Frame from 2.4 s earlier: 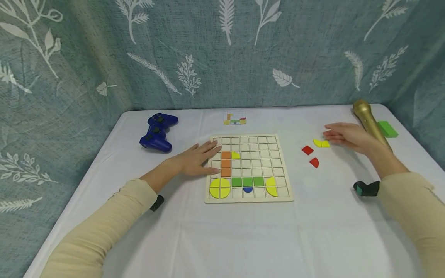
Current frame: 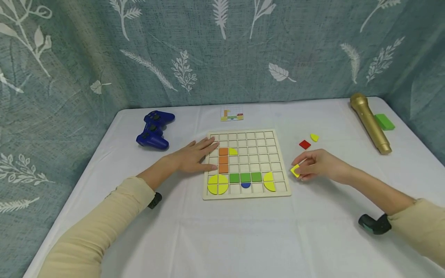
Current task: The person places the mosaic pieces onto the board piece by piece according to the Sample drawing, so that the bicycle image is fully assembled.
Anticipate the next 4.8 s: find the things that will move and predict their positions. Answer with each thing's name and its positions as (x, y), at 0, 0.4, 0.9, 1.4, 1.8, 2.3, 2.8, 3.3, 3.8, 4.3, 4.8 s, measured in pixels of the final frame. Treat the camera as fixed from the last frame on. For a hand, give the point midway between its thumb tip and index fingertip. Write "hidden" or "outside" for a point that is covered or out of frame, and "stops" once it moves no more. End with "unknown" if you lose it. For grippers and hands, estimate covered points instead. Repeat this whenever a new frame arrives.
yellow quarter-circle mosaic piece: (296, 171) (283, 181) (281, 186) stops
right hand: (284, 168) (273, 179) (270, 182) (270, 180) (271, 180) (279, 167) (303, 140) (309, 131) (302, 135) stops

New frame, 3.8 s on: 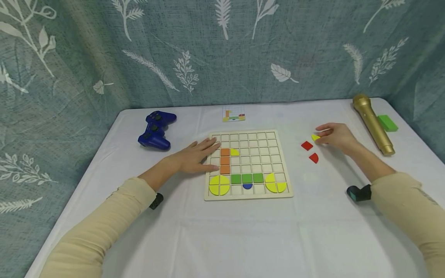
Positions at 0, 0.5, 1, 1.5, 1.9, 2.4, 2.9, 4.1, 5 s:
yellow quarter-circle mosaic piece: (316, 137) (316, 136) (314, 133) (302, 143) (299, 147) (289, 159) (283, 171) (282, 177) (282, 178)
right hand: (304, 136) (304, 135) (302, 133) (290, 141) (283, 147) (276, 159) (272, 168) (273, 173) (303, 141)

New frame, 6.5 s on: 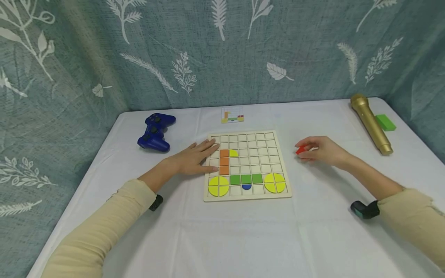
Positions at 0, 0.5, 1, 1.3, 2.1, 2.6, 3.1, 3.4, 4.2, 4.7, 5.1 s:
red quarter-circle mosaic piece: (300, 151) (286, 155) (273, 162) (269, 164) (266, 166) stops
right hand: (287, 151) (276, 152) (263, 159) (259, 161) (254, 158) (252, 160) (253, 165) (253, 167) (257, 164) (258, 160) (274, 135)

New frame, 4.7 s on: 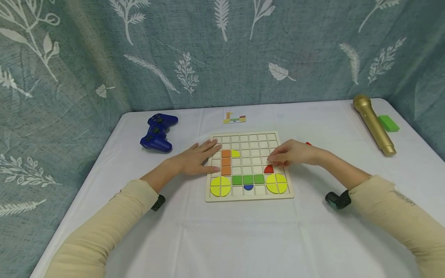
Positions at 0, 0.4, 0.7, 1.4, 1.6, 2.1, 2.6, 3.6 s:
red square mosaic piece: (308, 144) (308, 144) (308, 144) (308, 150) (307, 151) (308, 150) (293, 156) (277, 166)
right hand: (260, 160) (276, 135) (287, 130) (296, 145) (294, 148) (294, 149) (282, 154) (267, 163)

